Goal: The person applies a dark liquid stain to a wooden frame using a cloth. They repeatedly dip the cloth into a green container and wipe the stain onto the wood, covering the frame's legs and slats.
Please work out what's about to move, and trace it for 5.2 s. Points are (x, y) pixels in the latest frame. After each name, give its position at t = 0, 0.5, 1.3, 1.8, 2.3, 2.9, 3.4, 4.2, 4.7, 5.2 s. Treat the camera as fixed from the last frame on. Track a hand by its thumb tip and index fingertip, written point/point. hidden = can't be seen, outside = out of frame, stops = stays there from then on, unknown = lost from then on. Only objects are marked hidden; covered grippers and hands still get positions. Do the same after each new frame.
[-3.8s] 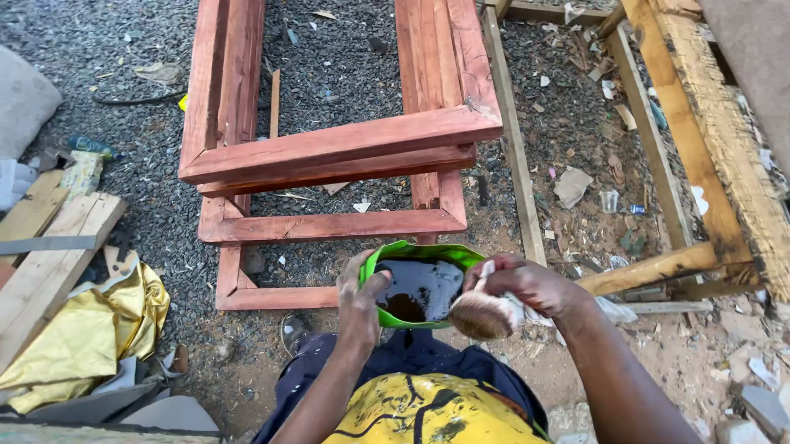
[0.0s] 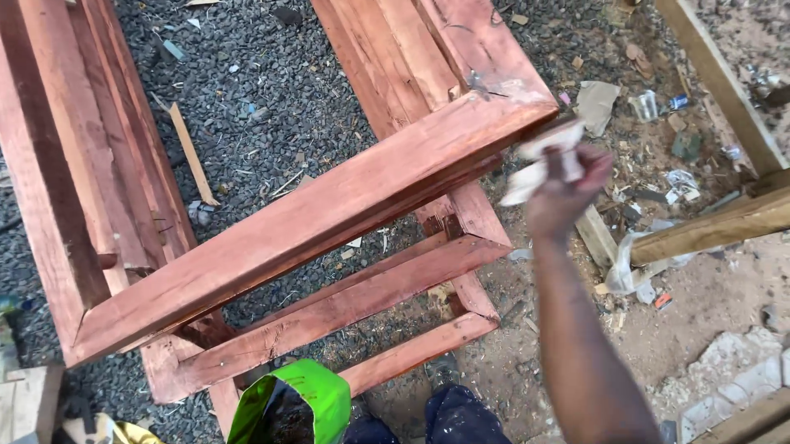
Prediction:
green plastic container: hidden hidden (294, 377) (288, 384) (272, 400) (244, 426) outside outside outside (256, 443)
stained white cloth pad: (546, 158) (394, 219) (395, 217) (276, 283) (238, 301) (252, 287) (254, 414) (273, 407) (271, 415) (267, 415)
right hand: (534, 147)/(563, 156) (378, 217)/(411, 199) (401, 225)/(385, 221) (298, 281)/(264, 295) (249, 303)/(232, 307) (255, 289)/(243, 286) (267, 415)/(246, 407) (263, 403)/(264, 404) (264, 413)/(268, 414) (280, 417)/(265, 411)

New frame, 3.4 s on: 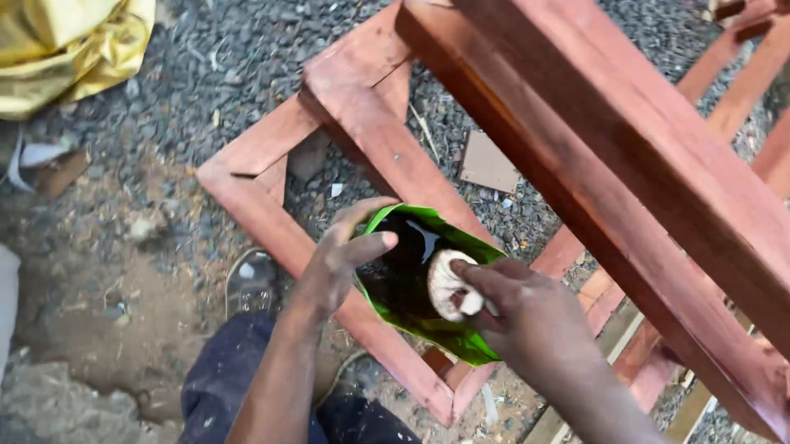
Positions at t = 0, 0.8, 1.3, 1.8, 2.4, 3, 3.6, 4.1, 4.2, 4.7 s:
green plastic container: (420, 281) (409, 285) (400, 292) (396, 298) (405, 294) (417, 270) (408, 254) (377, 210) (379, 210) (354, 196)
stained white cloth pad: (453, 285) (473, 310) (475, 318) (404, 279) (466, 327) (581, 286) (569, 120) (728, 292) (668, 220) (586, 151)
left hand: (391, 242)/(401, 206) (392, 237)/(396, 207) (391, 240)/(392, 216) (394, 238)/(393, 215) (393, 249)/(404, 235) (379, 220)/(388, 202) (357, 208)/(382, 184) (315, 170)/(342, 143) (318, 171)/(342, 143) (296, 163)/(312, 136)
right hand: (474, 313)/(455, 266) (472, 291)/(452, 284) (468, 304)/(456, 305) (421, 307)/(411, 275) (450, 297)/(435, 307) (597, 266)/(568, 254) (575, 160)/(549, 129) (744, 324)/(729, 325) (691, 260)/(662, 248) (532, 41)/(529, 43)

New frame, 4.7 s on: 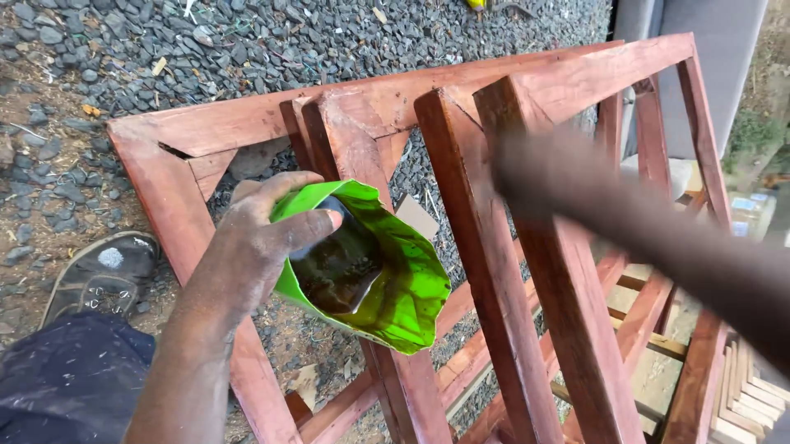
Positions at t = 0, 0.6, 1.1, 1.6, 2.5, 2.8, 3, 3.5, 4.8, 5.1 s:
green plastic container: (363, 265) (358, 260) (373, 249) (368, 235) (362, 257) (371, 276) (399, 327) outside outside outside
stained white cloth pad: (526, 278) (483, 180) (552, 58) (484, 99) (466, 325) (461, 388) (458, 428) outside outside outside
left hand: (330, 219)/(328, 182) (321, 213)/(320, 172) (339, 202)/(338, 162) (333, 183)/(330, 151) (334, 213)/(328, 173) (348, 236)/(338, 190) (385, 300)/(361, 242) outside/(446, 391) outside/(479, 424) outside/(460, 417)
right hand: (526, 187)/(520, 184) (505, 191)/(507, 196) (563, 45)/(572, 33) (500, 116)/(498, 100) (478, 90)/(476, 88) (498, 375)/(503, 377) (463, 437)/(467, 420) outside outside outside

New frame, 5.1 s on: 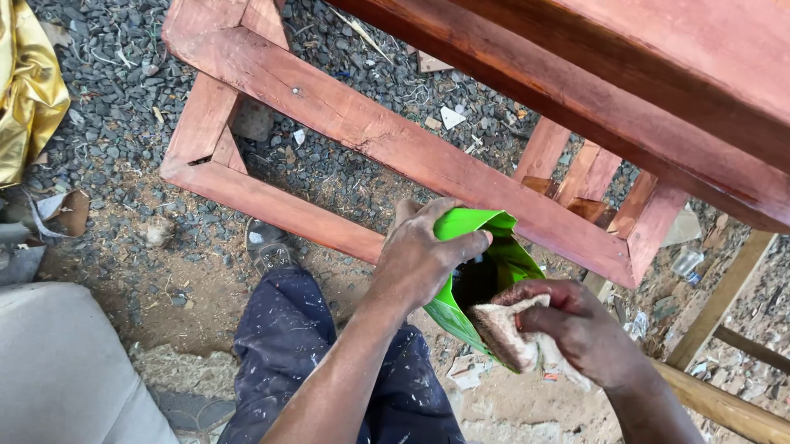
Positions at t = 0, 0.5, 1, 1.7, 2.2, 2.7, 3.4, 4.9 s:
green plastic container: (479, 281) (492, 271) (475, 262) (390, 188) (425, 212) (452, 231) (103, 131) (27, 195)
stained white cloth pad: (516, 333) (519, 342) (510, 357) (684, 137) outside outside outside (425, 54)
left hand: (485, 238)/(465, 205) (490, 242)/(468, 201) (447, 230)/(428, 182) (326, 176)/(323, 128) unknown
right hand: (517, 320)/(499, 301) (524, 327)/(512, 312) (524, 336)/(506, 316) (649, 121)/(694, 135) outside outside outside (426, 79)/(441, 13)

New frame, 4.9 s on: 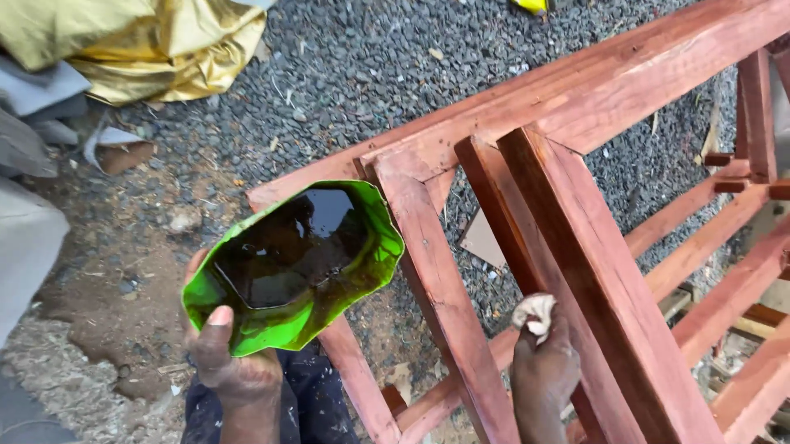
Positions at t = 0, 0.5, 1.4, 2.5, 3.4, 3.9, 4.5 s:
green plastic container: (294, 263) (256, 244) (196, 221) hidden hidden hidden hidden
stained white cloth pad: (535, 314) (456, 151) (359, 148) outside hidden hidden hidden
left hand: (226, 318)/(206, 255) (186, 289)/(176, 235) (116, 274)/(109, 230) unknown
right hand: (530, 331)/(556, 302) (458, 175)/(474, 141) (352, 151)/(357, 151) unknown

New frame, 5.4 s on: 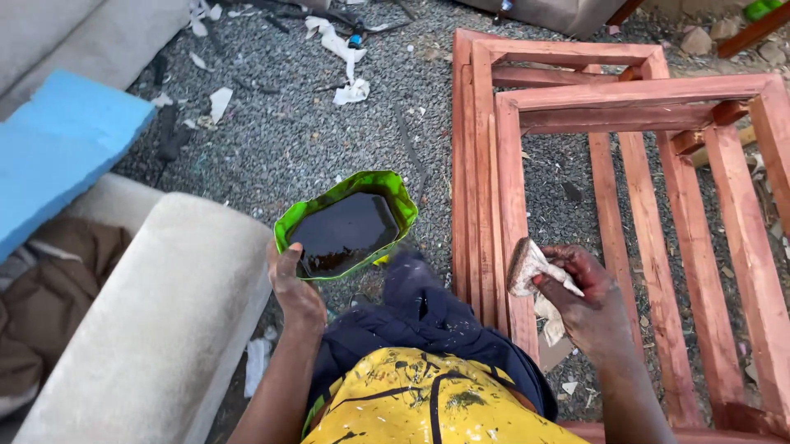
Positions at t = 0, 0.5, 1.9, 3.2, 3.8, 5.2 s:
green plastic container: (346, 226) (433, 173) (558, 170) (568, 200) (559, 189) (581, 305)
stained white cloth pad: (533, 276) (561, 196) (557, 180) (525, 237) (518, 223) (596, 312)
left hand: (296, 237)/(276, 219) (389, 166)/(377, 152) (585, 128)/(581, 152) (587, 187)/(608, 205) (584, 175)/(597, 197) (605, 299)/(612, 304)
right hand: (537, 279)/(544, 253) (573, 196)/(564, 175) (559, 189)/(583, 196) (518, 232)/(530, 246) (516, 219)/(520, 232) (617, 317)/(593, 313)

